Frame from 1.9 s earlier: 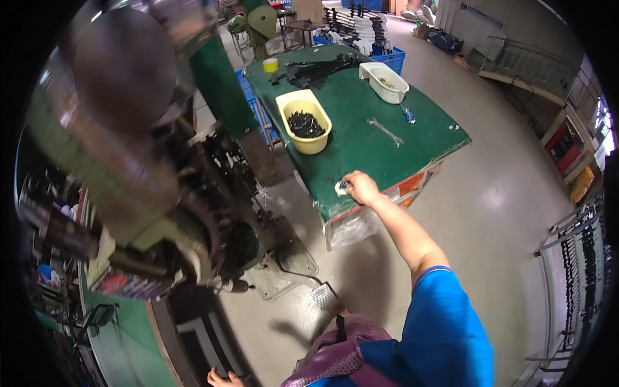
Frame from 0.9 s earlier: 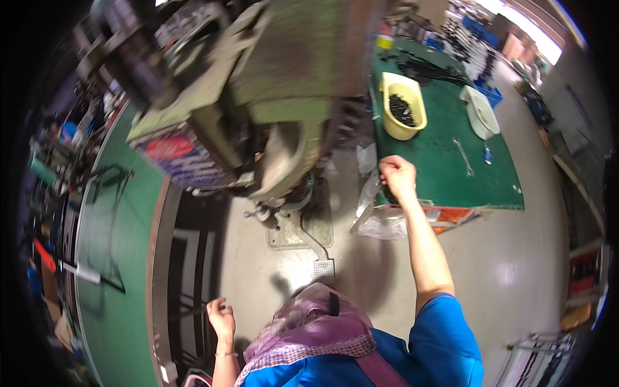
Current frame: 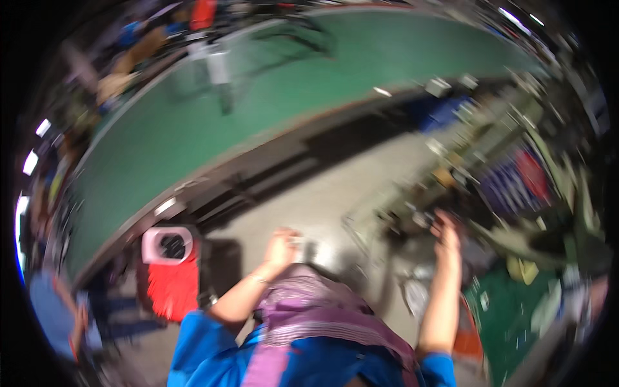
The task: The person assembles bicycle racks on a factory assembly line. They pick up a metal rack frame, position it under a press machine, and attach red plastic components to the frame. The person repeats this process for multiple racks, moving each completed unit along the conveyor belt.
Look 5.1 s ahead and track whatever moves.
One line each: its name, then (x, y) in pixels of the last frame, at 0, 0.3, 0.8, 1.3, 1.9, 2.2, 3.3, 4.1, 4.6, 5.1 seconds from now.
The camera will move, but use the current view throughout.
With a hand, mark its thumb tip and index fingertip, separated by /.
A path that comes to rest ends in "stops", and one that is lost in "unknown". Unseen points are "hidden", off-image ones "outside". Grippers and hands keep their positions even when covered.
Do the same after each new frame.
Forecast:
left hand: (293, 244)/(296, 236) (283, 249)/(286, 242) (303, 241)/(307, 236) (327, 262)/(331, 255) (296, 281)/(299, 270) (289, 267)/(292, 258) (212, 269)/(213, 267) (229, 273)/(229, 269) (196, 269)/(199, 269) (186, 251)/(187, 251)
right hand: (436, 211)/(439, 210) (429, 213)/(428, 214) (384, 268)/(386, 275) (391, 287)/(394, 292) (372, 265)/(379, 270) (359, 261)/(365, 264) (303, 262)/(310, 259) (290, 234)/(295, 232) (237, 191)/(238, 186) (233, 154)/(233, 145)

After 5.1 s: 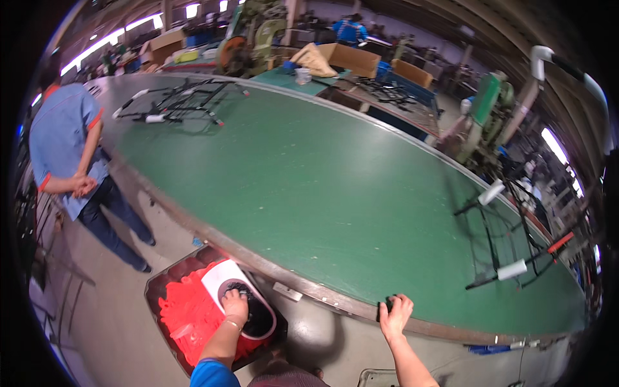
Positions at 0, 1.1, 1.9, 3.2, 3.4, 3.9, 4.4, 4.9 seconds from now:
black metal rack frame with white wraps: (181, 103) (181, 103) (181, 103) (181, 103) (181, 103) (181, 103) (187, 116) (234, 192)
small black plastic plug: hidden (243, 323) (245, 347) (223, 233) (232, 216) (237, 213) (241, 211) (205, 321)
left hand: (243, 302)/(242, 299) (246, 328)/(244, 321) (253, 351)/(247, 346) (226, 237)/(218, 233) (236, 218)/(229, 214) (250, 224)/(242, 217) (242, 216)/(238, 215) (209, 320)/(206, 315)
right hand: (383, 306)/(392, 300) (381, 304)/(388, 299) (385, 294)/(394, 290) (295, 197)/(296, 188) (267, 164)/(269, 153) (257, 135)/(260, 127) (258, 160)/(263, 161) (399, 269)/(400, 265)

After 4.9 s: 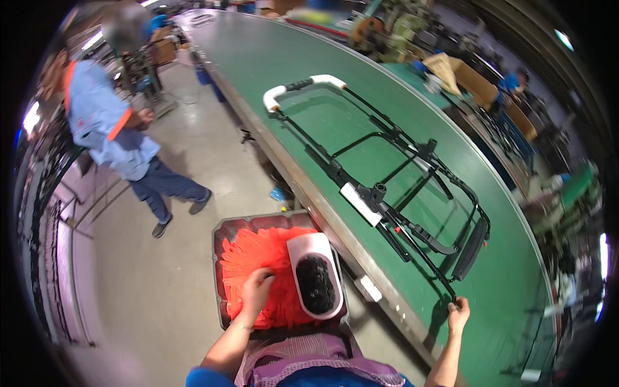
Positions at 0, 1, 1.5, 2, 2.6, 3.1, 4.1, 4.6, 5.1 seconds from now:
black metal rack frame with white wraps: (392, 184) (389, 172) (429, 260) (439, 296) outside hidden hidden outside outside
small black plastic plug: (270, 276) (257, 306) (328, 216) (331, 227) hidden hidden hidden hidden hidden
left hand: (275, 276)/(274, 271) (260, 306)/(257, 301) (316, 217)/(320, 207) (327, 225)/(335, 215) (509, 353)/(525, 264) outside outside outside outside
right hand: (454, 301)/(457, 299) (404, 184)/(408, 186) (451, 263)/(468, 261) (468, 295)/(487, 298) outside outside outside outside outside

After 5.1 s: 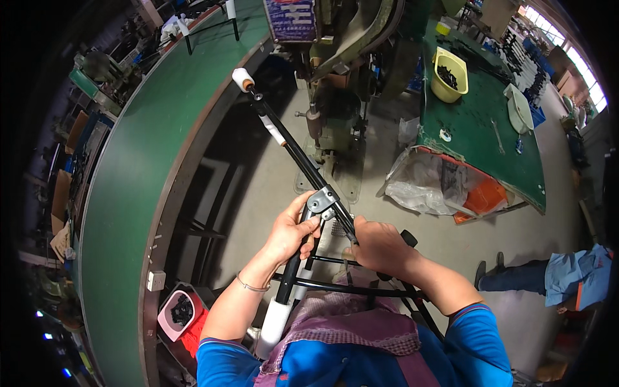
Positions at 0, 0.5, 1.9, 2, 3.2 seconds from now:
black metal rack frame with white wraps: (329, 232) (332, 187) (334, 163) (334, 162) (329, 145)
left hand: (317, 219)/(315, 194) (318, 169)/(315, 148) (307, 114)/(313, 119) (307, 114)/(313, 118) (229, 238)/(215, 230)
right hand: (351, 247)/(364, 234) (357, 195)/(363, 185) (351, 139)/(349, 134) (351, 138)/(349, 131) (364, 128)/(361, 114)

